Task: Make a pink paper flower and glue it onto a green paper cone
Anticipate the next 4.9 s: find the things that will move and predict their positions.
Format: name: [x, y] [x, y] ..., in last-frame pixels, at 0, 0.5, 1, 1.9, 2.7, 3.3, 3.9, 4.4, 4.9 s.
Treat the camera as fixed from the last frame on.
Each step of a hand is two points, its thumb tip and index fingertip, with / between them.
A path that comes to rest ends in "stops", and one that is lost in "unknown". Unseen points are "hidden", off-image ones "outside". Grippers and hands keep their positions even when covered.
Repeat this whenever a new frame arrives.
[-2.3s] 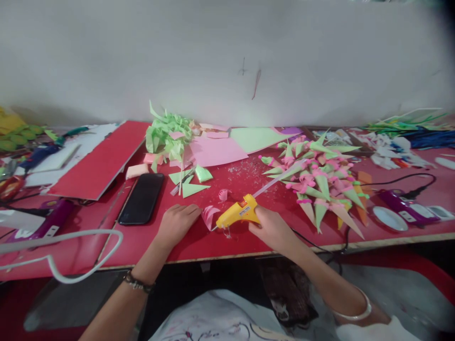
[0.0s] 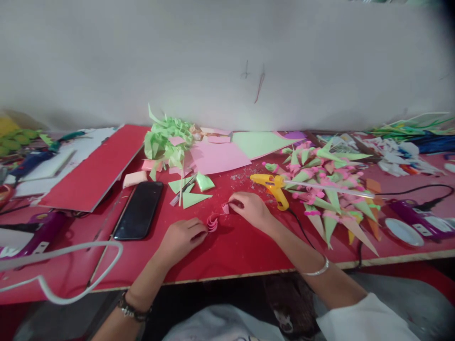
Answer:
small pink paper bud: [226, 208] [229, 208] [226, 220] [222, 220] hidden hidden hidden hidden hidden
left hand: [205, 232]/[206, 233] [209, 235]/[209, 236] [209, 236]/[210, 237] [211, 233]/[209, 235] [213, 236]/[210, 234] [212, 231]/[211, 232] [215, 229]/[213, 231] stops
right hand: [231, 204]/[228, 205] [236, 209]/[237, 214] [228, 220]/[230, 225] [226, 225]/[225, 222] [226, 229]/[227, 230] [227, 227]/[227, 230] [227, 227]/[231, 236] [227, 229]/[232, 237] [226, 228]/[224, 226]

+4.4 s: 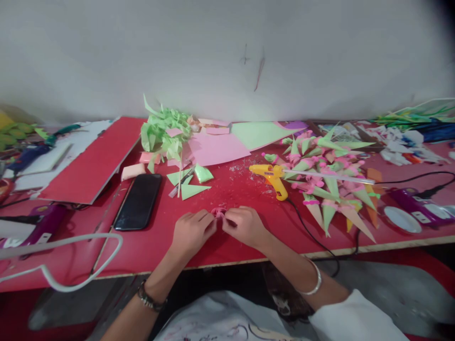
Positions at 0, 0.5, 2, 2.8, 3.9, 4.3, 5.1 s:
left hand: [213, 220]/[208, 225] [216, 218]/[212, 225] [216, 218]/[212, 223] [215, 217]/[213, 218] stops
right hand: [225, 219]/[230, 226] [224, 218]/[223, 216] [225, 217]/[223, 216] [223, 214]/[222, 219] [226, 214]/[220, 214] [224, 215]/[221, 216] [223, 216]/[217, 216]

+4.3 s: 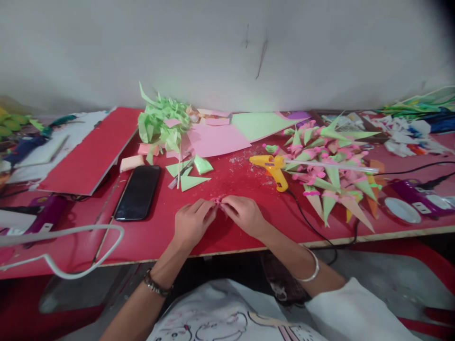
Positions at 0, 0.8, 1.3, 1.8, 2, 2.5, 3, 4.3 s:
pink fringed paper flower: [217, 202] [216, 202] [217, 201] [217, 201] [217, 200] [216, 200] [217, 201] [226, 209]
left hand: [213, 207]/[213, 206] [210, 206]/[211, 206] [213, 207]/[211, 208] [213, 207]/[211, 209] [213, 207]/[212, 209] [211, 207]/[211, 206] [208, 207]/[213, 202] [219, 221]/[224, 203]
right hand: [223, 206]/[220, 206] [223, 207]/[217, 207] [223, 206]/[222, 208] [222, 205]/[223, 208] [222, 205]/[222, 208] [221, 214]/[220, 208] [223, 216]/[220, 199] [219, 215]/[221, 205]

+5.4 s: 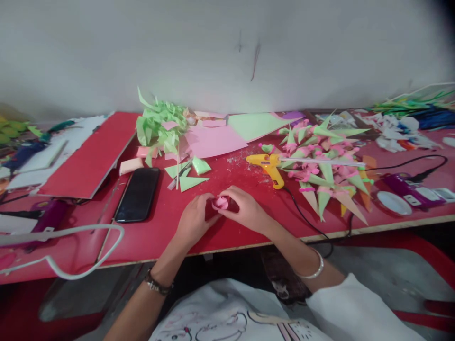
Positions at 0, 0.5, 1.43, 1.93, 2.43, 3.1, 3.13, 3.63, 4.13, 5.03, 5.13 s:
yellow hot glue gun: [267, 164] [267, 164] [267, 164] [267, 164] [267, 164] [265, 162] [264, 162] [272, 161] [247, 172] [245, 170] [245, 169]
pink fringed paper flower: [220, 204] [232, 191] stops
green paper cone: [191, 183] [191, 183] [195, 181] [200, 197] [201, 199] [198, 191] [198, 192] [198, 181] [202, 184] [200, 178] [200, 179]
left hand: [217, 214]/[214, 200] [204, 201]/[200, 187] [196, 186]/[197, 173] [204, 201]/[210, 176] [219, 208]/[220, 194] [201, 196]/[200, 196] [201, 196]/[201, 195] [200, 187]/[199, 188] [199, 187]/[203, 183] [197, 186]/[200, 174] [197, 186]/[200, 175]
right hand: [220, 208]/[219, 198] [229, 194]/[229, 190] [263, 194]/[256, 186] [219, 197]/[214, 193] [210, 207]/[213, 218] [267, 175]/[273, 168] [266, 174]/[270, 167] [256, 178]/[265, 179] [244, 187]/[251, 190] [249, 186]/[247, 183] [247, 185]/[246, 183]

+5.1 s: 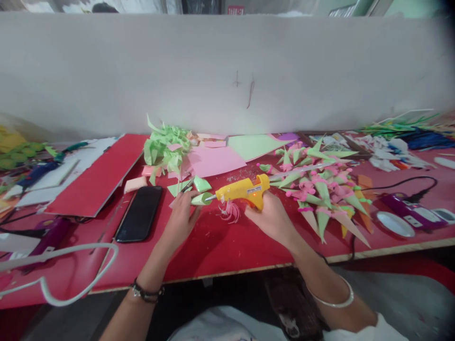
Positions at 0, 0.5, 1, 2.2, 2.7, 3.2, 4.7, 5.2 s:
yellow hot glue gun: [244, 190] [241, 193] [239, 193] [240, 189] [237, 190] [239, 186] [235, 199] [243, 197]
green paper cone: [202, 199] [203, 201] [200, 202] [198, 205] [198, 206] [200, 207] [194, 212] [193, 213]
left hand: [198, 206]/[202, 195] [200, 207]/[202, 198] [196, 208]/[197, 200] [193, 212]/[192, 209] [196, 215]/[196, 215] [202, 219]/[197, 221] [203, 217]/[200, 216] [192, 215]/[191, 215]
right hand: [247, 205]/[245, 203] [243, 208]/[241, 203] [252, 206]/[246, 199] [256, 201]/[246, 189] [247, 202]/[245, 190] [254, 198]/[249, 190] [252, 210]/[241, 197] [259, 208]/[247, 191]

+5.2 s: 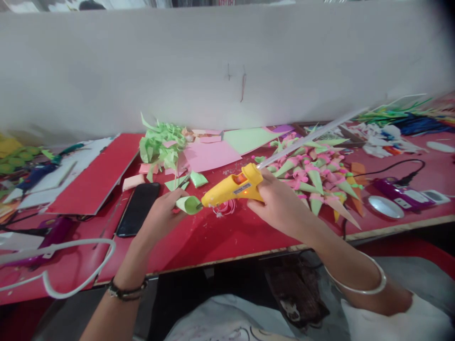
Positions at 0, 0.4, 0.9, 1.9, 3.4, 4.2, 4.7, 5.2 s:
yellow hot glue gun: [235, 187] [234, 192] [231, 193] [261, 173] stops
pink fringed paper flower: [226, 207] [226, 207] [226, 207] [226, 207] [223, 195] [221, 196] [219, 195] [215, 195]
green paper cone: [188, 205] [186, 207] [189, 209] [189, 194] [199, 186] [203, 192] stops
left hand: [188, 207]/[187, 207] [192, 207]/[190, 204] [192, 206]/[190, 202] [190, 202]/[189, 198] [197, 191]/[194, 192] [200, 197]/[197, 195] [214, 203]/[207, 178] [227, 207]/[225, 192]
right hand: [250, 196]/[239, 181] [239, 202]/[241, 185] [245, 202]/[237, 186] [260, 184]/[265, 172] [228, 197]/[224, 195] [225, 198]/[225, 199] [227, 196]/[226, 197] [229, 193]/[230, 192]

